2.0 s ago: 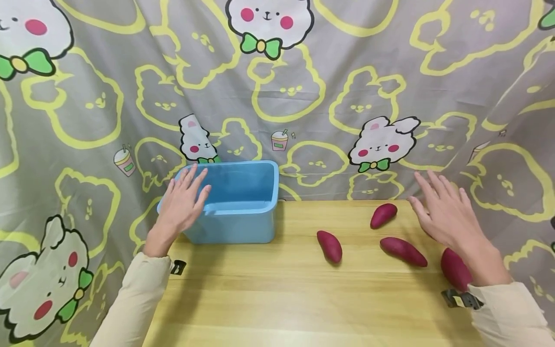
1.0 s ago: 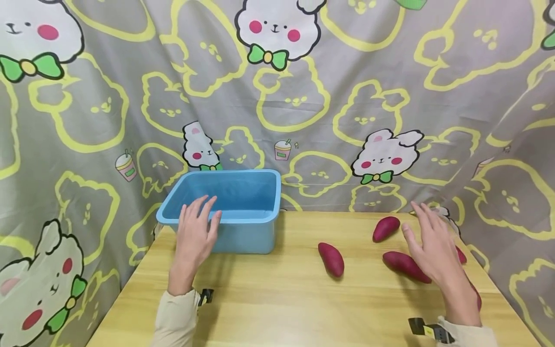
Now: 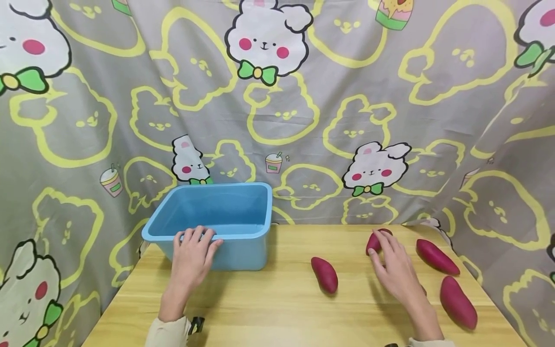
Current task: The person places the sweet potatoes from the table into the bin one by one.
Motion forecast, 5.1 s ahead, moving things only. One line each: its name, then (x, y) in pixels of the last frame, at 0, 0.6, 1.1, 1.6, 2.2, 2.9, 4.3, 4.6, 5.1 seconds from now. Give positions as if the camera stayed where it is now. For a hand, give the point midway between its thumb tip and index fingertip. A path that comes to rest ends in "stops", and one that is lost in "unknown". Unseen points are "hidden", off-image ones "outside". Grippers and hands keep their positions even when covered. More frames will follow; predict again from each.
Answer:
purple sweet potato: (324, 275) (324, 275) (324, 275) (324, 275) (323, 272) (324, 271) (338, 252) (338, 248) (337, 238)
right hand: (374, 241) (352, 247) (337, 254) (324, 263) (321, 269) (326, 270) (340, 252) (341, 248) (339, 238)

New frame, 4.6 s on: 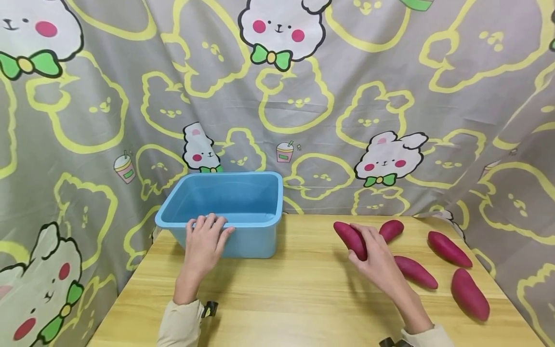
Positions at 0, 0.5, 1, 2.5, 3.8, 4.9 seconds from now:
purple sweet potato: (351, 239) (351, 230) (347, 222) (322, 201) (291, 195) (266, 196)
right hand: (353, 239) (352, 229) (349, 221) (323, 201) (291, 197) (268, 197)

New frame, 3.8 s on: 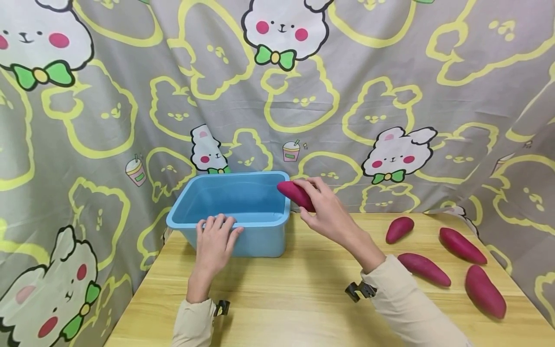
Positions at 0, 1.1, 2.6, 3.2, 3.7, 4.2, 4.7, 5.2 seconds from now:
purple sweet potato: (297, 195) (271, 196) (257, 206) (266, 219) stops
right hand: (297, 196) (275, 197) (261, 207) (261, 209) (268, 211) (284, 215) (299, 225) (313, 233)

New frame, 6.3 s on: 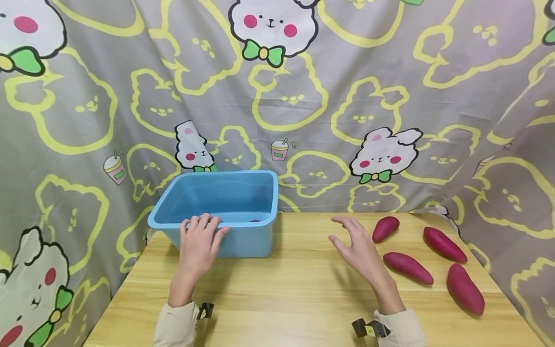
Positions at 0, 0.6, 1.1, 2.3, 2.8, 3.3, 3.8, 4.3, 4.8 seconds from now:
long purple sweet potato: (408, 267) (408, 267) (408, 267) (408, 267) (403, 264) (404, 263) (405, 262) (404, 258) (402, 249)
right hand: (333, 229) (357, 228) (374, 232) (395, 254) (396, 260) (398, 263) (399, 262) (398, 256) (399, 239)

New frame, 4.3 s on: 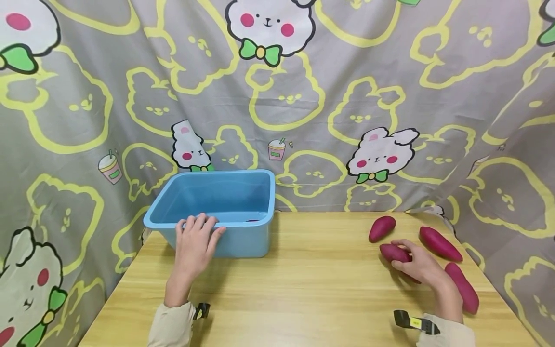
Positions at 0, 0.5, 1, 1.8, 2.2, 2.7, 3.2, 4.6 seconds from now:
long purple sweet potato: (400, 257) (398, 248) (396, 242) (390, 235) (385, 232) (379, 230) (369, 229) (349, 229)
right hand: (394, 256) (395, 239) (397, 231) (392, 228) (386, 225) (379, 224) (369, 225) (349, 225)

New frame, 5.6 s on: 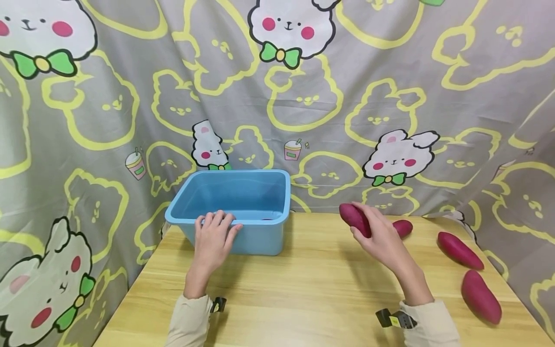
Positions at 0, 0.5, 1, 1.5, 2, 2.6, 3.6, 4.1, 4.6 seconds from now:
long purple sweet potato: (356, 221) (351, 210) (340, 203) (326, 197) (313, 194) (297, 191) (274, 192) (267, 193) (262, 197)
right hand: (354, 216) (348, 208) (338, 200) (322, 196) (310, 193) (295, 189) (274, 191) (266, 193) (263, 197)

